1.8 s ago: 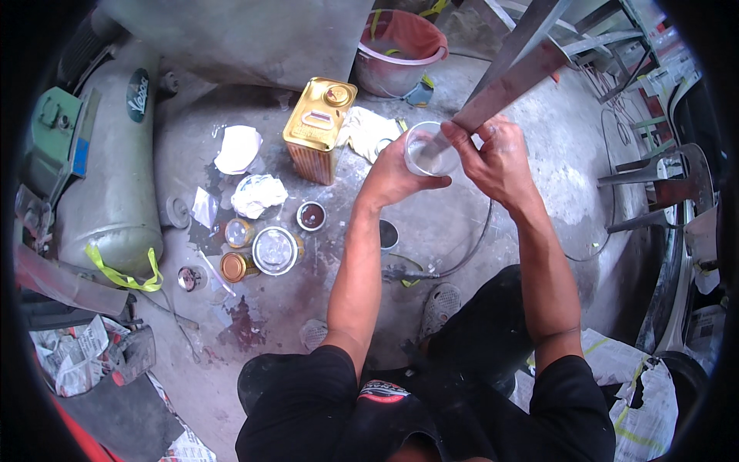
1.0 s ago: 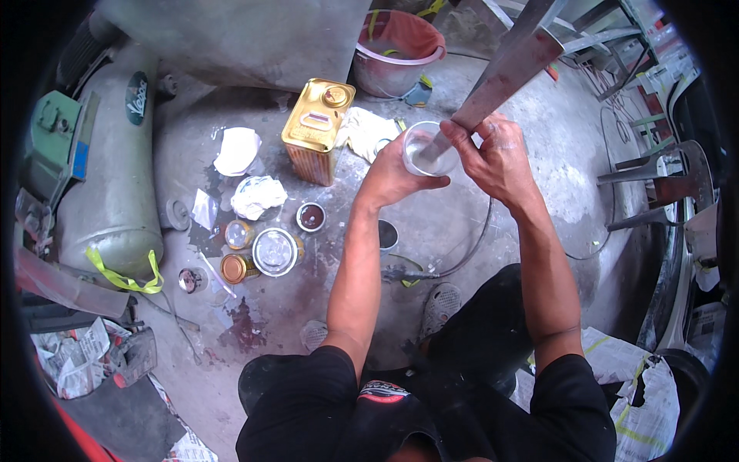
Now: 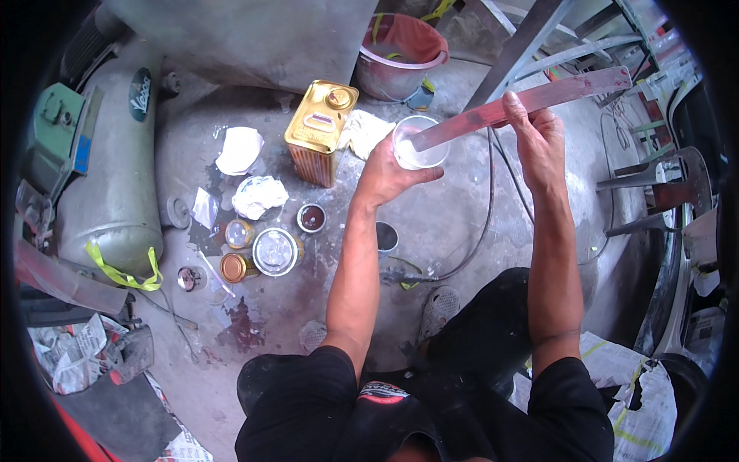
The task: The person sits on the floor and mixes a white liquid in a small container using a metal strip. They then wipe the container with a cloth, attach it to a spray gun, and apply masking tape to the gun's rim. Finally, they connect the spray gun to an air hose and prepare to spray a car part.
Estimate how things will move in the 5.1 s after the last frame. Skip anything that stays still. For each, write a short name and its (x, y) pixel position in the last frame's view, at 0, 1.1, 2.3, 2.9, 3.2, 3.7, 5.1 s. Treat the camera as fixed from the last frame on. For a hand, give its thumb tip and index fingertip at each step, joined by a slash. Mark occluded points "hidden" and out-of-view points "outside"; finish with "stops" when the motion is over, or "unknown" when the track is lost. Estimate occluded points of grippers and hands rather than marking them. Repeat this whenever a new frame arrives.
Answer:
clear plastic mixing cup: (418, 143) (351, 127) (372, 185) (403, 197) (400, 202) (405, 195) (405, 195)
long metal stirring strip: (520, 106) (414, 32) (329, 114) stops
white paper cone strainer: (239, 150) (239, 150) (239, 150) (239, 150) (235, 155) (213, 147) (380, 231)
spray gun with metal cup and air hose: (388, 248) (388, 248) (388, 248) (388, 248) (388, 248) (388, 248) (389, 277)
left hand: (444, 177)/(423, 135) (382, 139)/(342, 120) (391, 204)/(361, 174) (216, 169)/(204, 181) (221, 166)/(217, 182) (195, 165)/(191, 167) (351, 237)/(343, 229)
right hand: (504, 96)/(495, 107) (401, 65)/(416, 65) (372, 210)/(356, 160) (402, 213)/(402, 175) (405, 222)/(402, 174) (423, 193)/(430, 153) (394, 284)/(387, 273)

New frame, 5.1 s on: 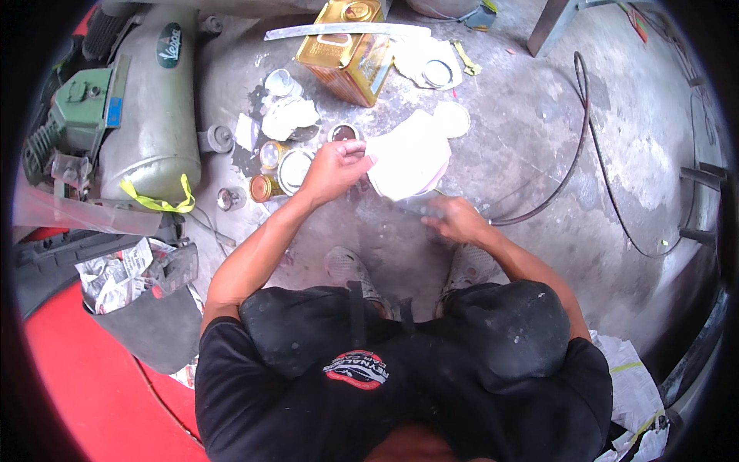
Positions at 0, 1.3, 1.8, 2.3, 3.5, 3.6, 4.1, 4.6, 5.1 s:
clear plastic mixing cup: (451, 119) (451, 119) (451, 119) (451, 121) (462, 164) (460, 168) (454, 174) (458, 167) (451, 168)
white paper cone strainer: (408, 156) (402, 183) (400, 199) (381, 191) (425, 186) stops
spray gun with metal cup and air hose: (424, 210) (450, 219) (456, 224) (442, 217) hidden hidden hidden hidden hidden
left hand: (374, 160)/(372, 152) (393, 194)/(388, 149) (393, 211)/(403, 173) (387, 216)/(384, 164) (416, 222)/(415, 163) (417, 226)/(416, 161) (419, 229)/(418, 160) (419, 226)/(417, 164) (419, 226)/(419, 157)
right hand: (429, 220)/(425, 206) (460, 194)/(449, 157) (451, 170)/(446, 151) (432, 135)/(454, 108) (471, 193)/(460, 120) (479, 196)/(458, 122) (489, 201)/(455, 126) (489, 190)/(452, 120) (512, 179)/(436, 123)

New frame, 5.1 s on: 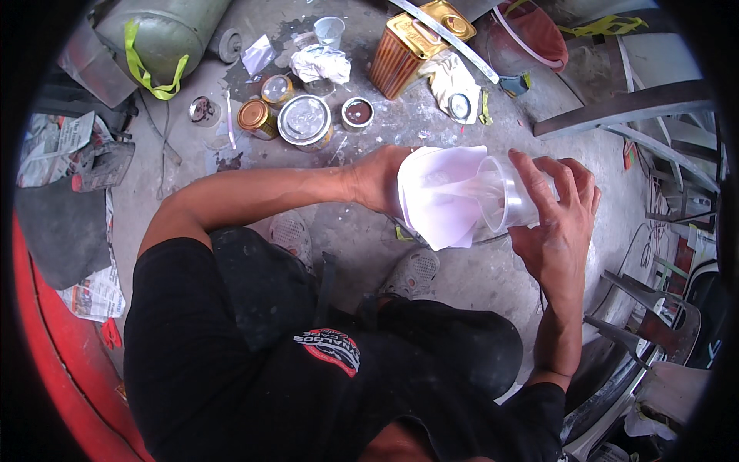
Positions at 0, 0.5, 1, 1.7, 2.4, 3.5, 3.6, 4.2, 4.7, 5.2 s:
clear plastic mixing cup: (506, 194) (500, 193) (479, 141) (390, 114) (361, 86) (358, 70) (358, 70) hidden hidden hidden
white paper cone strainer: (440, 196) (436, 192) (407, 169) (351, 183) (347, 153) (409, 43) (403, 32) (365, 67) stops
spray gun with metal cup and air hose: hidden hidden hidden hidden hidden (358, 166) (357, 170) (357, 174) (367, 164) (409, 170)
round metal spray cup lid: (458, 106) (458, 106) (458, 106) (458, 106) (458, 106) (458, 106) (458, 106) (458, 106) (460, 114) (453, 150)
left hand: (418, 225)/(446, 168) (414, 221)/(441, 167) (382, 208)/(403, 166) (340, 215)/(348, 180) (343, 207)/(351, 158) (365, 188)/(355, 120) (362, 192)/(354, 126) (361, 196)/(355, 135) (371, 188)/(367, 123) (419, 195)/(418, 121)
right hand: (523, 221)/(512, 159) (510, 206)/(492, 157) (459, 155)/(479, 132) (390, 120)/(396, 97) (363, 100)/(378, 85) (446, 76)/(441, 76) (439, 72)/(439, 75) (376, 87)/(386, 99) (456, 121)/(467, 116) (471, 117)/(457, 126)

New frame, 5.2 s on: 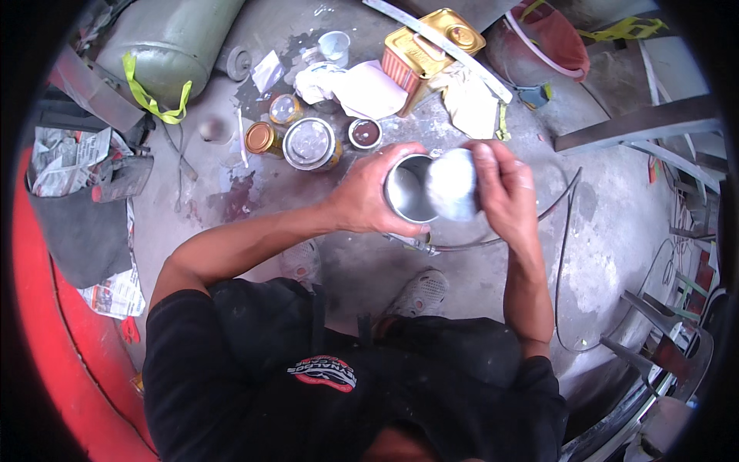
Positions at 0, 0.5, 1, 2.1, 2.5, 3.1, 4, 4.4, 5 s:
spray gun with metal cup and air hose: (410, 203) (436, 224) (429, 229) (430, 210) (424, 184) (488, 203) hidden hidden hidden
round metal spray cup lid: (454, 185) (454, 213) (459, 204) (467, 190) (457, 147) (535, 200) hidden hidden hidden
left hand: (419, 229)/(420, 150) (455, 233)/(468, 164) (464, 228)/(474, 175) (453, 233)/(458, 152) (461, 212)/(467, 125) (455, 193)/(487, 152) unknown
right hand: (476, 147)/(462, 155) (439, 216)/(462, 166) (452, 202)/(471, 159) (399, 262)/(407, 225) (420, 251)/(455, 169) (479, 253)/(495, 209) unknown

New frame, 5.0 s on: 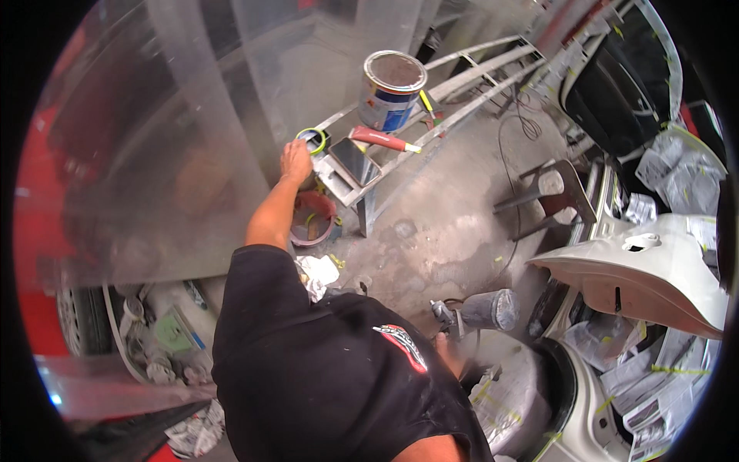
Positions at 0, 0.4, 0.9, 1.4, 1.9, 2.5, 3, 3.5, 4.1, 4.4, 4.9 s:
spray gun with metal cup and air hose: (471, 313) (470, 312) (481, 365) (466, 398) (470, 439) (470, 428) (460, 442) (443, 452) (449, 438) (449, 431) (442, 422)
round metal spray cup lid: (506, 310) (502, 313) (507, 366) (495, 390) (487, 437) (495, 423) (480, 436) (461, 448) (466, 440) (467, 432) (460, 421)
roll of yellow-green masking tape: (312, 142) (310, 117) (487, 278) (514, 370) (529, 460) outside outside outside (488, 461) (480, 456) (475, 452)
left hand: (305, 154)/(304, 147) (306, 138)/(306, 132) (463, 319)/(484, 291) (458, 409)/(491, 399) (454, 440)/(499, 441) (455, 436)/(507, 425) (445, 444)/(498, 440) (431, 445)/(481, 448) (431, 438)/(477, 443) (434, 433)/(474, 431) (427, 424)/(470, 417)
right hand: (439, 333)/(438, 347) (435, 322)/(431, 330) (441, 369)/(443, 366) (429, 416)/(443, 404) (497, 455)/(511, 439) outside (481, 459)/(500, 461) (471, 446)/(499, 447) (451, 437)/(470, 436) (444, 437)/(454, 432) (438, 434)/(446, 429)

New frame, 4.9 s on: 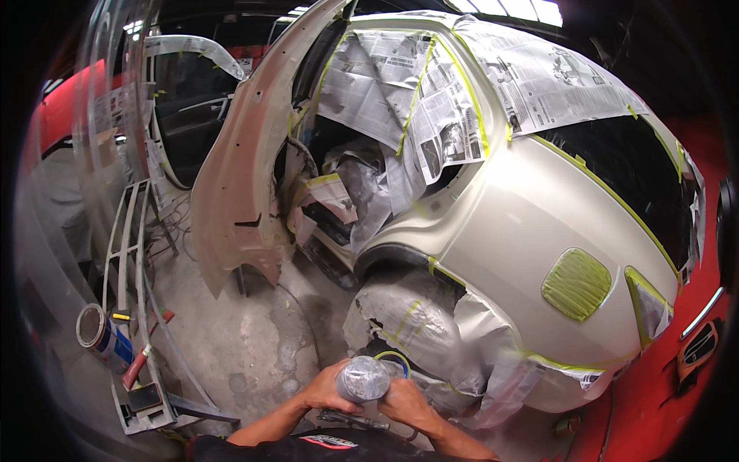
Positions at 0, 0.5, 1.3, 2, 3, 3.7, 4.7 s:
spray gun with metal cup and air hose: (363, 395) (361, 396) (379, 416) (378, 409) (366, 392) (360, 383) (351, 388)
round metal spray cup lid: (365, 378) (364, 379) (394, 407) (390, 394) (376, 371) (366, 356) (360, 357)
roll of yellow-green masking tape: (393, 365) (391, 366) (384, 357) (384, 350) (403, 361) (414, 354) (390, 366)
left hand: (359, 411)/(366, 367) (358, 413)/(369, 375) (373, 428)/(386, 384) (376, 419)/(385, 377) (369, 405)/(377, 367) (363, 396)/(372, 356) (363, 395)/(357, 353)
right hand: (381, 398)/(375, 390) (380, 398)/(376, 391) (386, 361)/(386, 351) (388, 352)/(387, 325) (391, 385)/(391, 346) (413, 360)/(413, 358) (373, 377)/(380, 376)

